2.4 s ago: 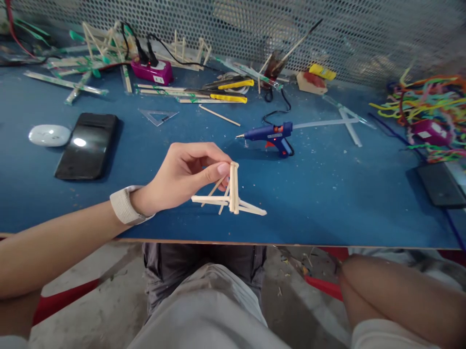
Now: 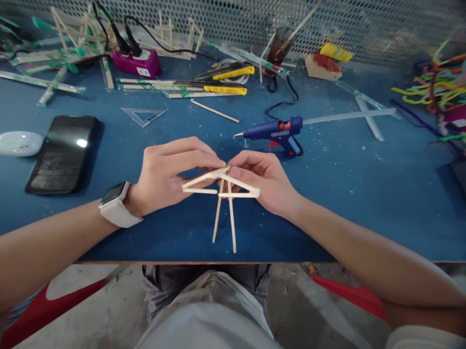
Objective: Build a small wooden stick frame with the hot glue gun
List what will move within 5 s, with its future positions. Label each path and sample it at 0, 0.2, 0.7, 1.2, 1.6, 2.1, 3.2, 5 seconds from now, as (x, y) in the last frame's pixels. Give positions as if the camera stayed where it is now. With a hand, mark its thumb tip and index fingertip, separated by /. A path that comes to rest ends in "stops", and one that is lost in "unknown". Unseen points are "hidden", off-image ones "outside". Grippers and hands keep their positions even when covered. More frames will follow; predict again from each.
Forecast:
wooden stick frame: (224, 190) (223, 190) (220, 184) (219, 183) (221, 181) (225, 176) (230, 186) (229, 169)
left hand: (226, 177)/(233, 174) (226, 175)/(231, 175) (226, 172)/(231, 175) (230, 174)/(230, 173) (232, 169)/(226, 164) (235, 163)/(226, 168) (236, 166)/(227, 168) (211, 164)/(228, 173)
right hand: (225, 176)/(227, 173) (225, 173)/(226, 176) (225, 178)/(227, 178) (224, 175)/(227, 177) (221, 176)/(231, 164) (223, 168)/(226, 167) (225, 174)/(222, 171) unknown

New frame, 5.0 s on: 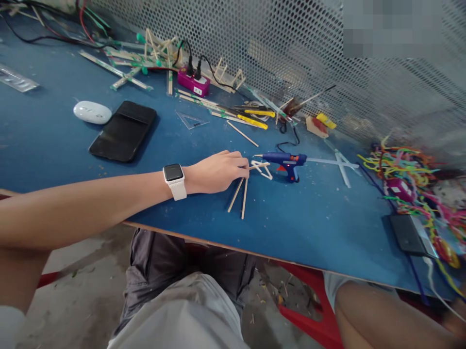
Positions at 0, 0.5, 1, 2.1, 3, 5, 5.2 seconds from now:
single pointed wooden stick: (242, 134) (242, 134) (242, 134) (242, 134) (242, 134) (306, 115) (304, 113)
left hand: (235, 171)/(245, 182) (231, 168)/(245, 181) (233, 168)/(237, 171) (240, 179)/(244, 167) (240, 177)/(243, 164) (245, 170)/(253, 152) (253, 171)/(253, 158)

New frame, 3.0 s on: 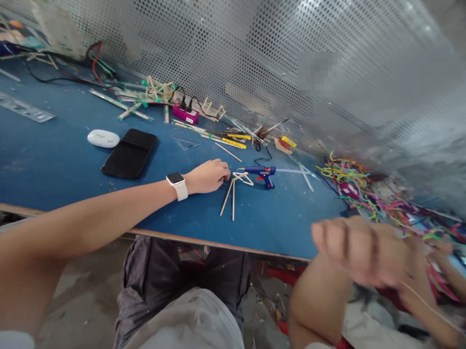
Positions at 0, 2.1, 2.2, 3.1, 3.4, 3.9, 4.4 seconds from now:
wooden stick frame: (235, 184) (237, 184) (235, 183) (188, 130) stops
single pointed wooden stick: (229, 152) (279, 141) (278, 140) (271, 137) (266, 114) (220, 132) (221, 134)
left hand: (229, 187)/(231, 176) (233, 180)/(238, 166) (239, 181)/(238, 171) (194, 124)/(187, 117) (184, 127)/(177, 116) (167, 115)/(169, 107) (186, 127)/(181, 119)
right hand: (365, 270)/(321, 255) (278, 151)/(272, 165) unknown

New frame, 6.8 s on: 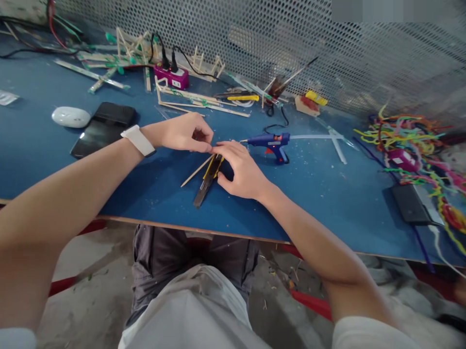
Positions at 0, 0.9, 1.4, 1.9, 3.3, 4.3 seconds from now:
single pointed wooden stick: (199, 170) (210, 151) (213, 182) (223, 175) (222, 192) (221, 197)
yellow utility knife: (210, 176) (237, 183) (241, 192) (268, 187) (248, 182) (244, 211)
left hand: (210, 151)/(200, 153) (215, 148)/(226, 127) (222, 172)/(232, 170) (222, 180)/(224, 198) (215, 175)/(216, 187) (226, 178)/(218, 190)
right hand: (219, 171)/(207, 155) (248, 185)/(237, 185) (240, 207)/(234, 194) (264, 193)/(259, 184) (249, 182)/(239, 178) (247, 207)/(246, 212)

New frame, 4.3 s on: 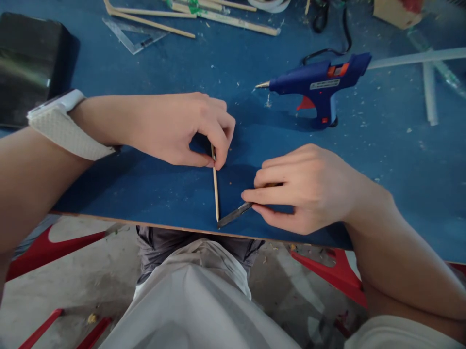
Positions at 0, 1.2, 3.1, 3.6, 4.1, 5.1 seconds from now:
yellow utility knife: (249, 206) (285, 183) (281, 170) (281, 170) (281, 170) (262, 165)
left hand: (223, 154)/(213, 171) (215, 156)/(218, 172) (215, 165)/(215, 172) stops
right hand: (254, 199)/(252, 203) (265, 192)/(256, 184) unknown

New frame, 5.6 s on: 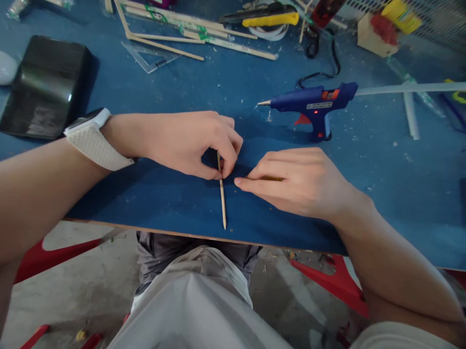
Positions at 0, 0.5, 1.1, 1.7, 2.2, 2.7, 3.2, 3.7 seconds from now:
yellow utility knife: (265, 178) (264, 177) (264, 178) (260, 177) (257, 178) (261, 174) (268, 168) (271, 167)
left hand: (223, 173)/(218, 182) (224, 173)/(220, 180) (232, 176)/(220, 184) (224, 174)/(223, 187) (226, 176)/(221, 187) (228, 176)/(222, 186) (230, 175)/(222, 187) (234, 176)/(220, 186)
right hand: (246, 183)/(243, 187) (248, 182)/(238, 185) (245, 184)/(239, 186) (248, 183)/(238, 184) (245, 184)/(238, 185) (247, 184)/(236, 186) (251, 180)/(245, 184) (253, 178)/(250, 181)

